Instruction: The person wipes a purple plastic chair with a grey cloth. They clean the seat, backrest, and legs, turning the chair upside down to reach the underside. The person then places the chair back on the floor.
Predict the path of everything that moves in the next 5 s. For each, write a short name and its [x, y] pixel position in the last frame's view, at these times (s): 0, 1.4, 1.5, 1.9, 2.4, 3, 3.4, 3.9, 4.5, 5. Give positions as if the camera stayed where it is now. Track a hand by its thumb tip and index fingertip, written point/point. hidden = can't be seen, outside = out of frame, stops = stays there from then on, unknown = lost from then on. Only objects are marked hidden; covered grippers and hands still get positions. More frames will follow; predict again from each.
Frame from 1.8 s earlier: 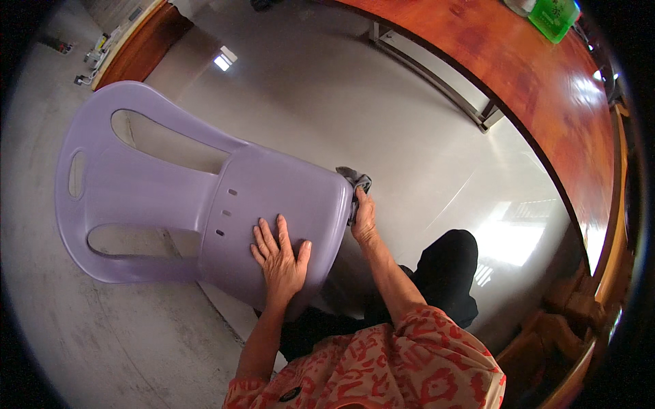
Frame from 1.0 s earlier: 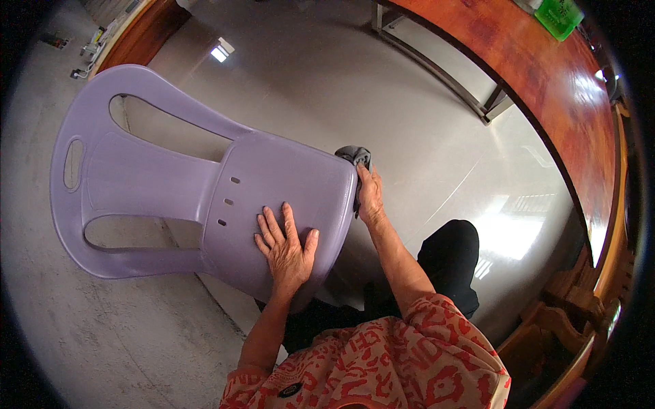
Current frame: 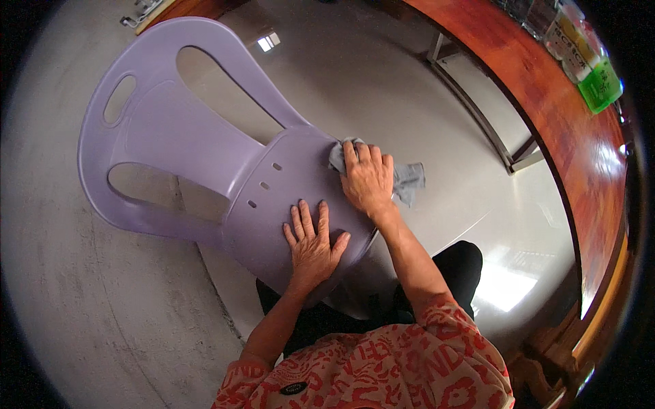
grey cloth: [394, 172] [291, 149] [288, 144] [308, 203] [281, 155] [239, 199] [240, 204] [249, 176] [274, 270] [263, 224]
left hand: [344, 236]/[320, 204] [350, 235]/[315, 207] [351, 234]/[316, 205] [340, 243]/[312, 217] [289, 255]/[247, 251] [289, 250]/[252, 254] [287, 254]/[250, 258] [285, 255]/[250, 257] [238, 266]/[254, 244] [257, 252]/[248, 251]
right hand: [348, 172]/[350, 144] [303, 167]/[295, 157] [297, 162]/[289, 154] [333, 218]/[319, 214] [294, 174]/[283, 162] [255, 224]/[238, 211] [257, 222]/[242, 213] [261, 200]/[246, 184] [300, 290]/[284, 287] [283, 240]/[268, 233]

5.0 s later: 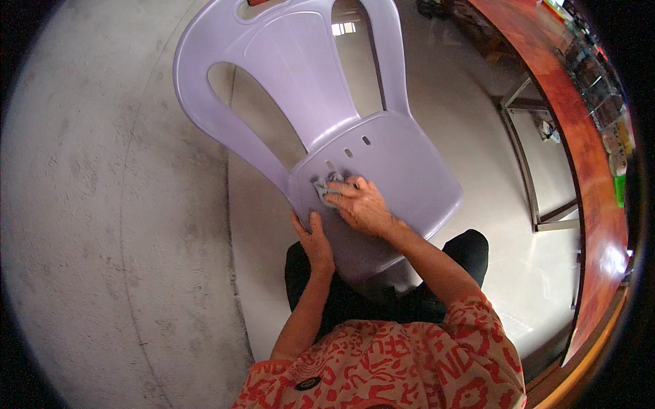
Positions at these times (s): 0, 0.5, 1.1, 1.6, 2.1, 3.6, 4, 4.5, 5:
grey cloth: [327, 188] [329, 181] [372, 184] [366, 114] [443, 158] [449, 185] [414, 207] [409, 202] [404, 197]
left hand: [312, 213]/[297, 210] [310, 213]/[296, 209] [326, 215]/[292, 210] stops
right hand: [342, 210]/[330, 199] [338, 208]/[328, 196] [380, 211]/[371, 200] [359, 134]/[359, 114] [434, 180]/[440, 162] [441, 207]/[450, 187] [410, 236]/[410, 216] [410, 167]/[415, 151] [406, 222]/[403, 206]

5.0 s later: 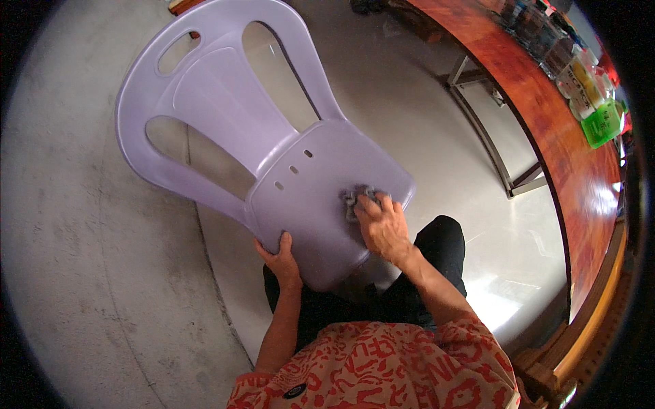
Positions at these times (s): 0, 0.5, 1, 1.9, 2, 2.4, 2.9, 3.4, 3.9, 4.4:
grey cloth: [358, 200] [342, 147] [319, 232] [287, 181] [283, 203] [279, 223] [264, 218] [326, 254] [347, 208] [313, 120]
left hand: [286, 234]/[258, 234] [288, 234]/[260, 236] [288, 232]/[261, 234] [291, 232]/[264, 231] [286, 231]/[264, 233] [268, 241]/[277, 226] [267, 239]/[278, 225] [269, 236]/[263, 234] [326, 235]/[301, 216] [334, 239]/[309, 219]
right hand: [366, 224]/[359, 209] [345, 176]/[338, 164] [336, 250]/[322, 241] [302, 198]/[287, 189] [303, 221]/[287, 213] [292, 244]/[278, 233] [271, 241]/[262, 232] [336, 282]/[326, 275] [357, 225]/[350, 215] [309, 138]/[319, 117]

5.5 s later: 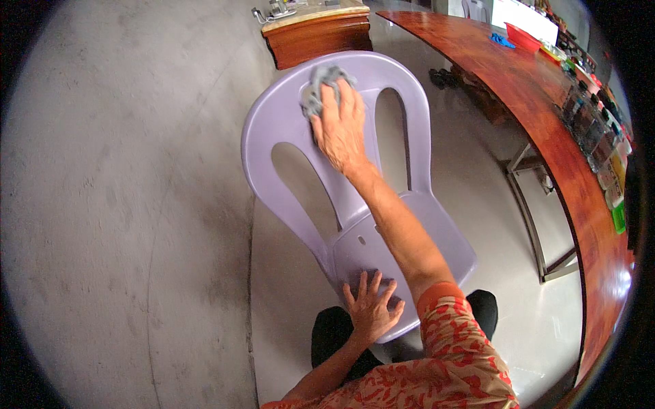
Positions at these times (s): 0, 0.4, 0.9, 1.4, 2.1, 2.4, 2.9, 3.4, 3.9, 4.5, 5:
purple plastic chair: [353, 210] [353, 210] [363, 194] [371, 198] [355, 205] [365, 199] [367, 200] [367, 205] [367, 207] [364, 211] [373, 203]
grey cloth: [324, 87] [360, 165] [277, 115] [354, 139] [284, 76] [261, 155] [283, 126] [326, 165] [273, 168] [317, 223] [333, 204]
left hand: [399, 303]/[392, 284] [391, 300]/[377, 280] [276, 181]/[279, 180] [272, 182]/[281, 183] [260, 192]/[288, 188] [255, 197]/[274, 184] [254, 195]/[275, 178] [251, 196]/[284, 179] [253, 195]/[274, 175] [254, 196]/[283, 173] [285, 190]/[291, 188]
right hand: [318, 118]/[327, 86] [350, 190]/[360, 166] [297, 148]/[287, 114] [347, 152]/[359, 129] [300, 111]/[282, 81] [276, 186]/[259, 159] [284, 160]/[283, 123] [323, 193]/[332, 165] [287, 185]/[289, 150] [310, 241]/[320, 225] [343, 220]/[336, 193]

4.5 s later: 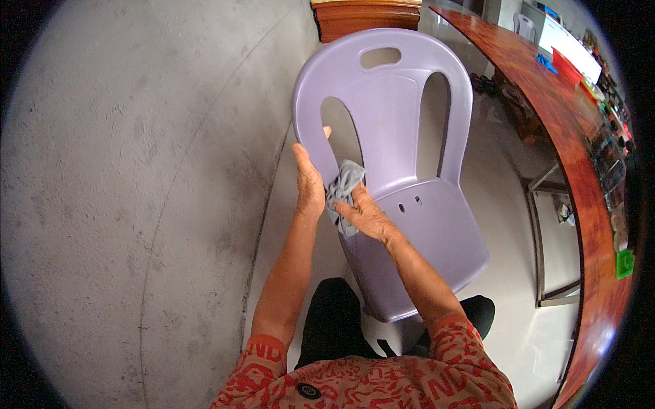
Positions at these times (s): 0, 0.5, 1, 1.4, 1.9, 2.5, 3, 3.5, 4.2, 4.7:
purple plastic chair: [392, 188] [408, 181] [390, 183] [398, 186] [385, 186] [408, 183] [388, 180] [392, 184] [400, 183] [399, 184]
grey cloth: [345, 189] [367, 171] [391, 71] [399, 132] [378, 108] [364, 147] [374, 119] [393, 84] [444, 55] [447, 114]
left hand: [292, 145]/[323, 131] [324, 146]/[329, 147] [318, 149]/[325, 151] [319, 149]/[328, 152] [322, 148]/[330, 150] [325, 147]/[333, 151] [322, 148]/[330, 149] [322, 151]/[329, 152] [322, 150]/[330, 150] [316, 150]/[324, 152]
right hand: [335, 204]/[347, 192] [374, 189]/[373, 161] [402, 88]/[418, 67] [407, 143]/[413, 129] [393, 137]/[385, 109] [371, 168]/[355, 149] [385, 138]/[372, 114] [398, 93]/[403, 69] [450, 69]/[455, 46] [439, 130]/[461, 105]

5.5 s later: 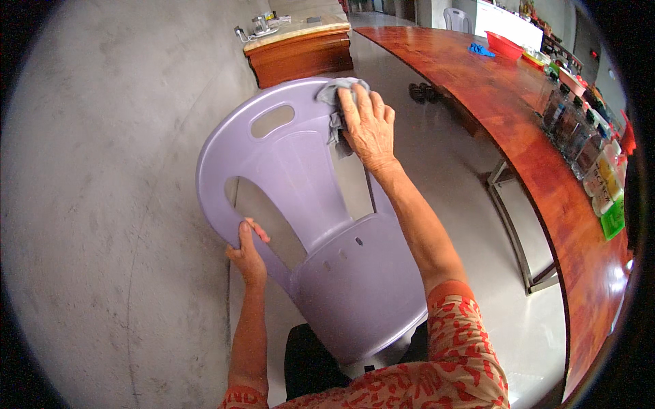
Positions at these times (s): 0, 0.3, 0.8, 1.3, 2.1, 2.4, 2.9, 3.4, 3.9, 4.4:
purple plastic chair: [330, 233] [329, 233] [327, 236] [324, 236] [323, 230] [329, 231] [314, 202] [297, 176] [261, 315] [272, 306]
grey cloth: [339, 104] [369, 150] [382, 194] [387, 140] [351, 111] [358, 115] [368, 121] [441, 196] outside outside
left hand: [244, 223]/[253, 222] [244, 224]/[253, 222] [246, 222]/[254, 219] [246, 221]/[257, 219] [248, 223]/[256, 222] [246, 223]/[255, 221] [235, 221]/[244, 220] [202, 254]/[215, 254] [160, 391]/[203, 330] outside/[184, 353]
right hand: [353, 118]/[345, 94] [368, 165]/[380, 143] [383, 206]/[399, 188] [390, 154]/[399, 124] [354, 102]/[352, 76] [365, 106]/[361, 85] [379, 114]/[369, 90] [446, 201]/[450, 148] outside outside/[252, 372]

